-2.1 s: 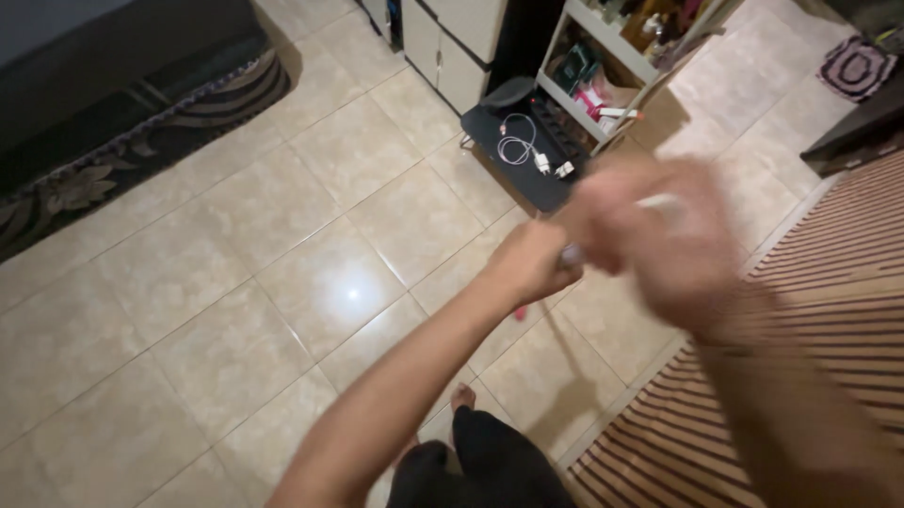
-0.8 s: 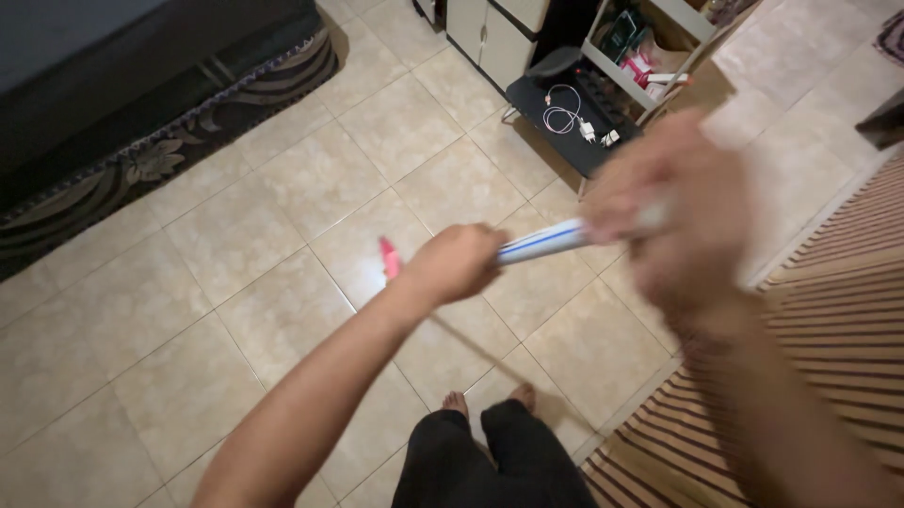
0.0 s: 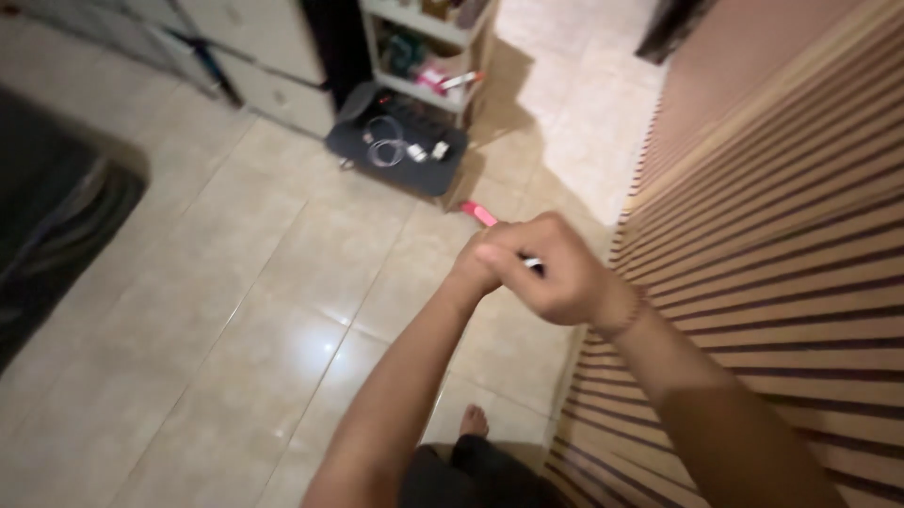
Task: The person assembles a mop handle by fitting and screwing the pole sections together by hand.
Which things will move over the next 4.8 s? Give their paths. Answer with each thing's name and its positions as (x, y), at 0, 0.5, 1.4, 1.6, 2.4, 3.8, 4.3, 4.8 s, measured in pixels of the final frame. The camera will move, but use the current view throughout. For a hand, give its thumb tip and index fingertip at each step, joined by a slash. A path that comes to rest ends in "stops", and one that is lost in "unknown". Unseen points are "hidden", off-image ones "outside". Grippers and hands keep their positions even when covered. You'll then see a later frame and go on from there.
broom with blue-striped handle and pink head: (494, 233) (650, 188) (659, 79) (659, 86) (722, 263) (717, 162) (654, 59) (596, 10)
left hand: (539, 252)/(545, 236) (621, 228)/(613, 212) (647, 133)/(662, 118) (638, 142)/(647, 131) (703, 310)/(699, 292) (693, 202)/(701, 190) (632, 107)/(645, 89) (585, 54)/(601, 38)
right hand: (495, 248)/(498, 267) (749, 72)/(739, 136) outside outside (880, 114)/(843, 160) (879, 41)/(840, 89) outside/(708, 1) outside

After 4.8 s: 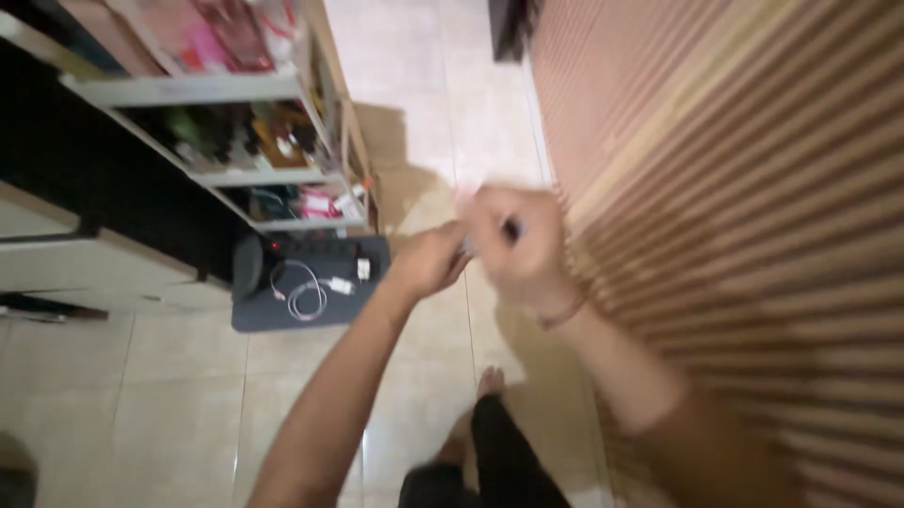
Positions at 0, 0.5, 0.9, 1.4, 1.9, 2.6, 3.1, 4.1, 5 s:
broom with blue-striped handle and pink head: (465, 244) (464, 147) (450, 117) (496, 92) (538, 51) (482, 73) (506, 77) (648, 122) (630, 95)
left hand: (470, 247)/(478, 221) (466, 185)/(462, 162) (468, 137)/(468, 119) (492, 120)/(498, 95) (537, 87)/(527, 74) (501, 101)/(503, 93) (495, 123)/(492, 104) (630, 182)/(651, 166) (613, 161)/(621, 150)
right hand: (463, 189)/(482, 228) (458, 14)/(487, 78) (453, 83)/(448, 89) (508, 14)/(531, 47) outside outside/(526, 33) outside/(539, 14) outside outside

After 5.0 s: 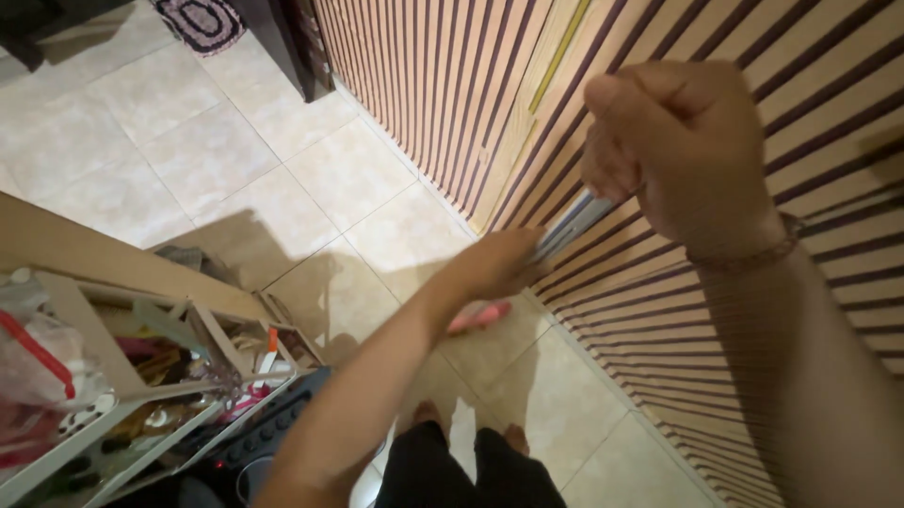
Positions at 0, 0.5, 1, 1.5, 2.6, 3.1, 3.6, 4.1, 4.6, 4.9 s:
broom with blue-striped handle and pink head: (547, 246) (414, 225) (510, 186) (468, 112) outside outside outside outside outside outside
left hand: (544, 268)/(541, 247) (416, 235)/(419, 210) (525, 211)/(529, 179) (459, 147)/(468, 126) (449, 49)/(444, 33) (370, 6)/outside outside (364, 8)/outside (369, 21)/(369, 28) outside
right hand: (604, 80)/(628, 149) (448, 198)/(476, 225) (507, 51)/(515, 70) outside/(509, 20) outside outside outside outside outside outside

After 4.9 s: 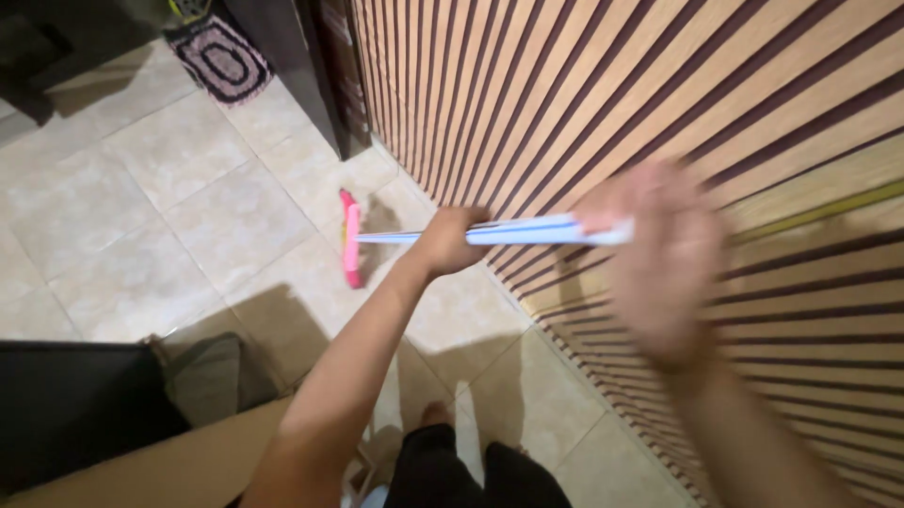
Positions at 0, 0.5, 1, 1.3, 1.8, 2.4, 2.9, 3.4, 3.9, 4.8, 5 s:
broom with blue-striped handle and pink head: (476, 234) (446, 268) (403, 232) (365, 221) (370, 220) (302, 200) (181, 214) (68, 224) (105, 212) (228, 122) (244, 95)
left hand: (495, 240)/(491, 231) (472, 280)/(465, 273) (445, 242)/(439, 243) (389, 226)/(384, 218) (377, 249)/(369, 245) (319, 227)/(310, 228) (238, 248)/(230, 244) (150, 243)/(149, 239) (191, 232)/(189, 228) (272, 169)/(274, 161) (286, 143)/(285, 139)
right hand: (650, 182)/(622, 218) (538, 219)/(524, 264) (418, 107)/(430, 137) (351, 126)/(384, 169) (280, 56)/(340, 111) (163, 5)/(238, 64) outside/(17, 46) outside outside outside/(179, 15) outside

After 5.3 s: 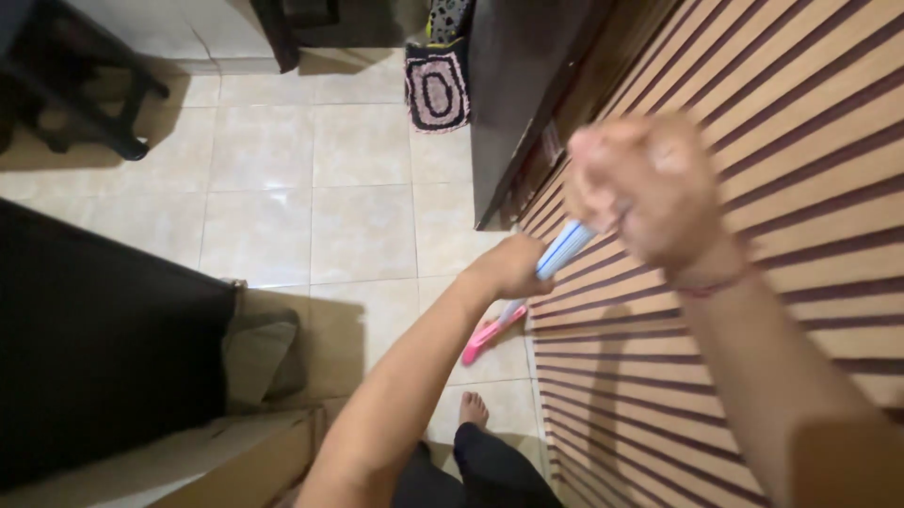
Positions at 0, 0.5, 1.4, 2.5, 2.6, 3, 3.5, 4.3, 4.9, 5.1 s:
broom with blue-striped handle and pink head: (547, 267) (621, 178) (563, 115) (504, 94) (523, 76) (539, 102) (525, 70) (439, 68) (374, 21) (334, 27)
left hand: (549, 287)/(543, 271) (602, 213)/(587, 200) (563, 160)/(548, 156) (501, 138)/(502, 133) (525, 132)/(528, 121) (539, 156)/(543, 145) (522, 132)/(530, 124) (448, 119)/(452, 110) (401, 90)/(401, 76) (365, 85)/(368, 72)
right hand: (591, 137)/(607, 191) (798, 19)/(806, 87) outside outside/(583, 31) outside outside outside outside outside outside

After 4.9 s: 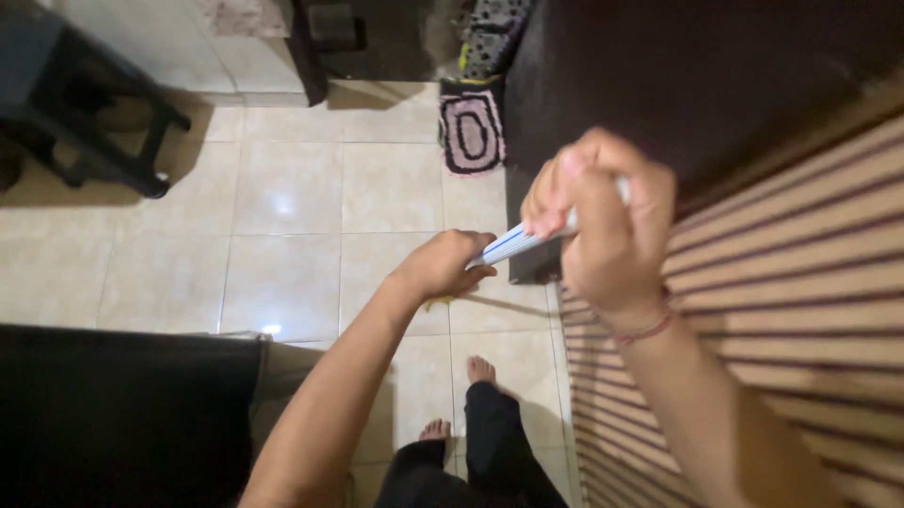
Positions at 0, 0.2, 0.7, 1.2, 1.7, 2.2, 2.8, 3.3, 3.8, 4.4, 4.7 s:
broom with blue-striped handle and pink head: (487, 255) (432, 242) (287, 284) (153, 420) (155, 375) (206, 305) (227, 334) (211, 322) (254, 278) (327, 227) (355, 150)
left hand: (490, 277)/(491, 259) (445, 257)/(449, 241) (331, 287)/(336, 266) (225, 399)/(241, 375) (226, 360)/(234, 337) (264, 294)/(252, 290) (262, 326)/(264, 318) (250, 315)/(252, 307) (306, 259)/(292, 253) (359, 229)/(352, 220) (390, 174)/(378, 166)
right hand: (569, 168)/(568, 213) (454, 205)/(454, 232) (249, 145)/(280, 199) outside outside/(81, 246) (66, 222)/(162, 257) (166, 301)/(205, 311) (179, 266)/(211, 278) (180, 262)/(230, 282) (275, 210)/(298, 233) (340, 62)/(366, 103)

